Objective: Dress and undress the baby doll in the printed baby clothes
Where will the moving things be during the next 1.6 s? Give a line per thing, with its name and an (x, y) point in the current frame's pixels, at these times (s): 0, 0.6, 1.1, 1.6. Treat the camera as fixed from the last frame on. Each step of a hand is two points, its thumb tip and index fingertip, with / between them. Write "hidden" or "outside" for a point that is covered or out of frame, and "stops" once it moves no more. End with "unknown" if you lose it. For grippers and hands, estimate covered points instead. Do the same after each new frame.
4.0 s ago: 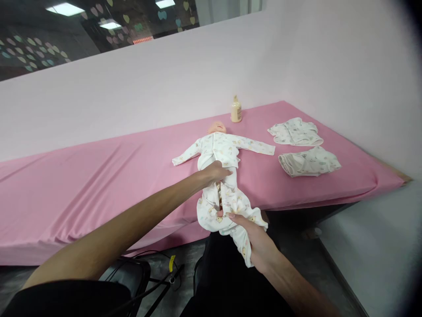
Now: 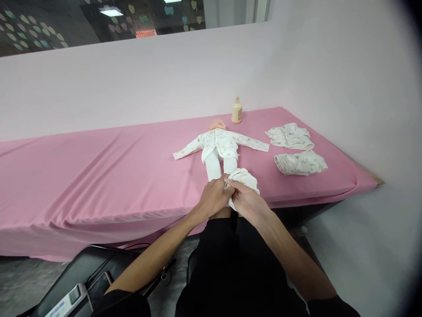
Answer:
white printed baby pants: (243, 183) (237, 186) (234, 179) (231, 177)
left hand: (232, 188)/(232, 187) (232, 190)/(231, 179) (230, 182)/(228, 164) (231, 194)/(229, 166)
right hand: (227, 181)/(231, 178) (239, 194)/(243, 172) (236, 187)/(234, 164) (235, 179)/(233, 162)

